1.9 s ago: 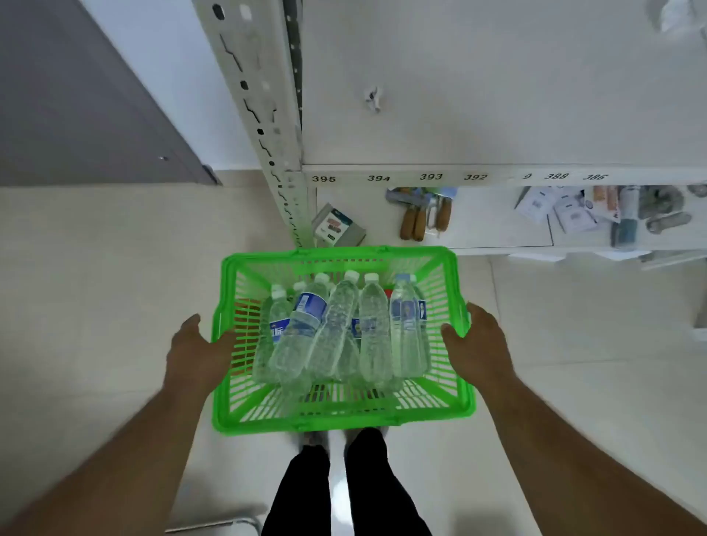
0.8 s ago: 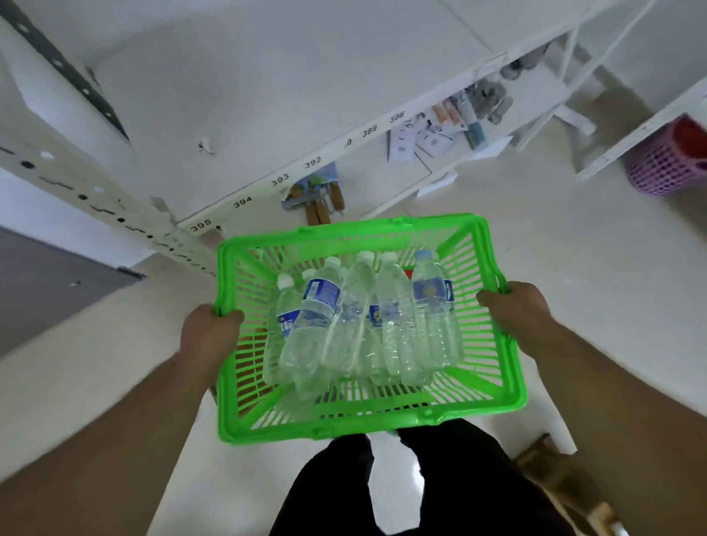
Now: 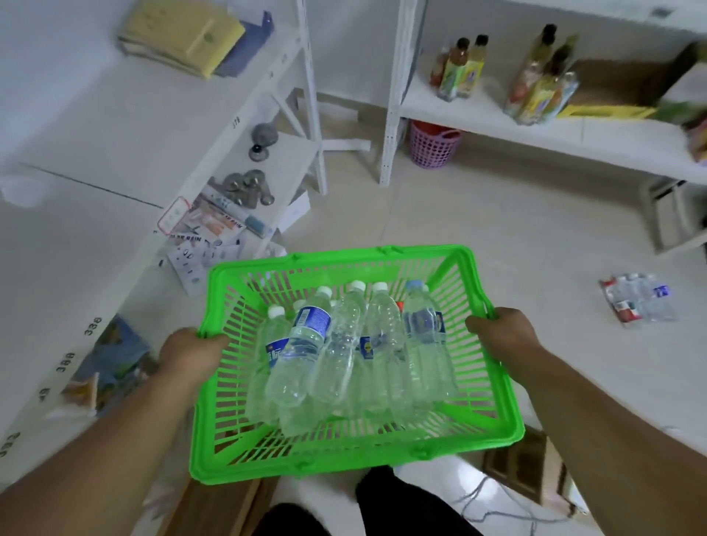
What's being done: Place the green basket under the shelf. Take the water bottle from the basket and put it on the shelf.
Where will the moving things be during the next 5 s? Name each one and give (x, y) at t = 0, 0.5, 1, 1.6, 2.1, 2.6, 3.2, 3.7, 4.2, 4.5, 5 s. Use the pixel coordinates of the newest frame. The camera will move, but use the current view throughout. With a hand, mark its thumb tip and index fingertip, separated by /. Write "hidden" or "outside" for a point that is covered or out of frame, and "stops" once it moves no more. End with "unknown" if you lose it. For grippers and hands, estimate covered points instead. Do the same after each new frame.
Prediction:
green plastic basket: (353, 362) (397, 217) (437, 152) (444, 172) (432, 191) (435, 179) stops
water bottle with blue and white label: (302, 346) (302, 346) (302, 346) (302, 346) (302, 346) (302, 346) (416, 187) (414, 172) (452, 47) outside outside
unlabelled water bottle with white cap: (341, 343) (341, 343) (341, 343) (341, 343) (341, 343) (341, 343) (425, 205) (429, 182) (480, 60) outside outside
left hand: (231, 338)/(219, 354) (309, 192)/(301, 198) (365, 131)/(358, 135) (393, 159)/(386, 163) (391, 181)/(385, 184) (401, 174)/(394, 169) (418, 198)/(412, 198) (416, 183)/(408, 184) (453, 67)/(446, 74) outside outside
right hand: (467, 323)/(478, 333) (496, 221)/(502, 229) (512, 174)/(515, 180) (494, 190)/(497, 193) (474, 208)/(476, 210) (467, 190)/(476, 190) (426, 185)/(429, 199) (429, 166)/(432, 174) (480, 33)/(480, 45) outside outside

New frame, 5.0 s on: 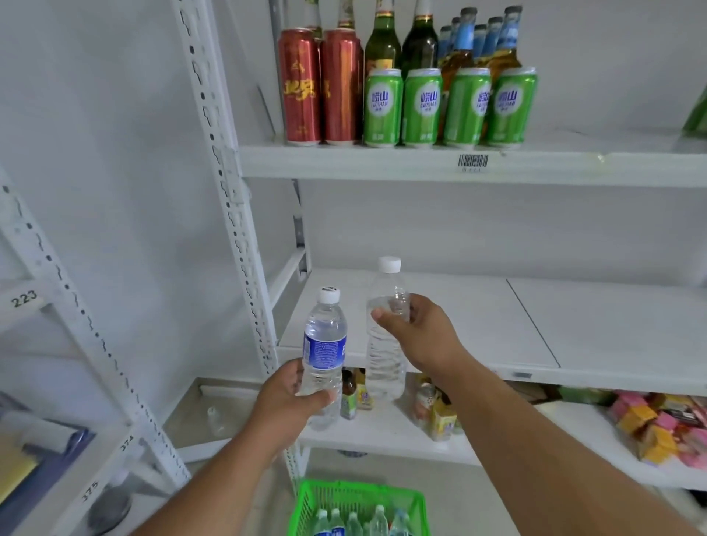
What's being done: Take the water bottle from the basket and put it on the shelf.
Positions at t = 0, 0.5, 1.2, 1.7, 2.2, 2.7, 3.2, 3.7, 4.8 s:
water bottle with blue and white label: (324, 359) (318, 298) (324, 273) (321, 253) stops
unlabelled water bottle with white cap: (387, 329) (366, 280) (358, 259) (349, 253) stops
left hand: (332, 399)/(325, 369) (328, 318)/(319, 299) (332, 288)/(322, 277) (330, 266)/(324, 260) (330, 265)/(322, 254) (323, 283)/(313, 267) (320, 308)/(317, 286) (347, 443)/(343, 413) outside
right hand: (376, 310)/(381, 307) (356, 264)/(362, 262) (349, 247)/(361, 242) (340, 243)/(353, 237) (340, 242)/(353, 237) (348, 267)/(364, 259) (340, 316)/(360, 295) (374, 436)/(391, 410) (392, 527)/(402, 535)

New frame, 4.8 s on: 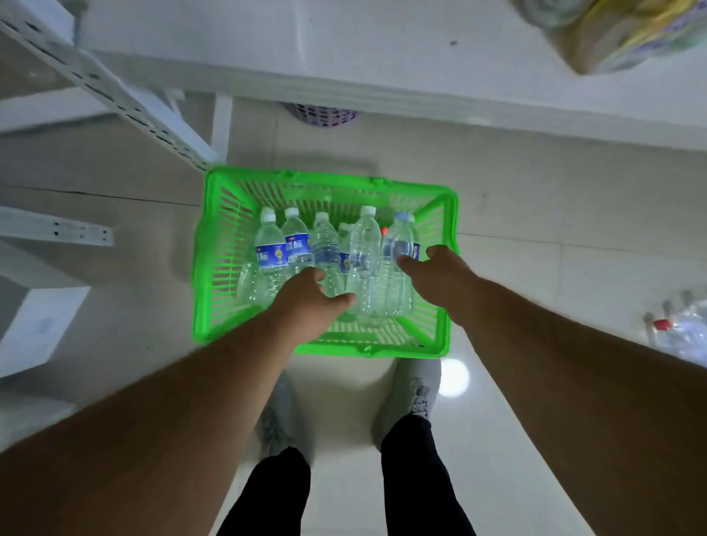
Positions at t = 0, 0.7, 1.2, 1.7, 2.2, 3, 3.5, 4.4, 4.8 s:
unlabelled ribbed water bottle with white cap: (365, 261) (364, 258) (337, 254) hidden hidden hidden hidden hidden hidden
left hand: (355, 296)/(321, 273) (379, 284)/(353, 281) (352, 292)/(325, 294) unknown
right hand: (401, 256)/(415, 264) (381, 238)/(400, 254) (399, 225)/(413, 235) unknown

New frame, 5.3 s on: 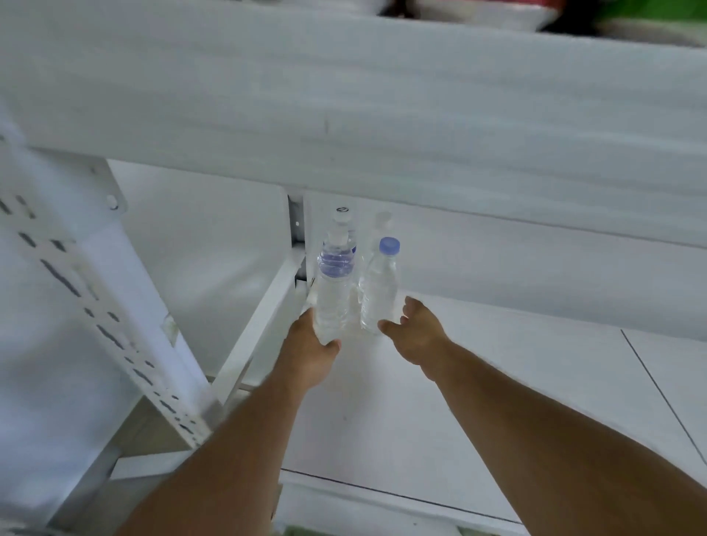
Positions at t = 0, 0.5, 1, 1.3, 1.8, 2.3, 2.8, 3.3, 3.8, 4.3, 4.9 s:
left hand: (337, 340)/(325, 315) (337, 445)/(327, 379) outside outside outside outside outside outside outside outside outside
right hand: (380, 319)/(400, 300) (375, 435)/(402, 394) outside/(429, 527) outside outside outside outside outside outside outside outside

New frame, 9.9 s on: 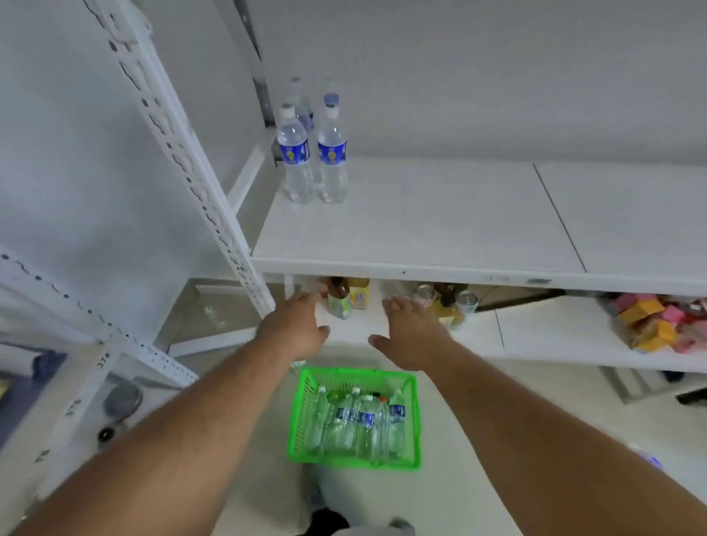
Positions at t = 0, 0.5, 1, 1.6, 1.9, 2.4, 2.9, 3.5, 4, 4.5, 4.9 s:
clear water bottle with white cap: (350, 420) (350, 420) (350, 420) (350, 420) (350, 420) (350, 420) (343, 417) (336, 411) (321, 369) (263, 338) (237, 315)
water bottle with blue label: (366, 423) (366, 423) (366, 423) (366, 423) (366, 423) (366, 423) (358, 413) (358, 412) (344, 351) (305, 315) (291, 302)
left hand: (329, 327)/(317, 299) (353, 417)/(337, 380) (334, 432)/(321, 403) (335, 425)/(324, 405) (339, 424)/(329, 413) (352, 423)/(337, 416) (345, 432)/(336, 429) (343, 424)/(334, 425) (329, 389)/(324, 383) (283, 366)/(276, 347) (271, 337)/(262, 317)
right hand: (367, 333)/(386, 294) (402, 414)/(420, 383) (392, 444)/(415, 425) (368, 419)/(386, 404) (367, 417)/(383, 414) (366, 417)/(370, 416) (359, 413)/(366, 405) (355, 406)/(369, 403) (345, 351)/(349, 344) (312, 307)/(323, 289) (294, 261)/(312, 246)

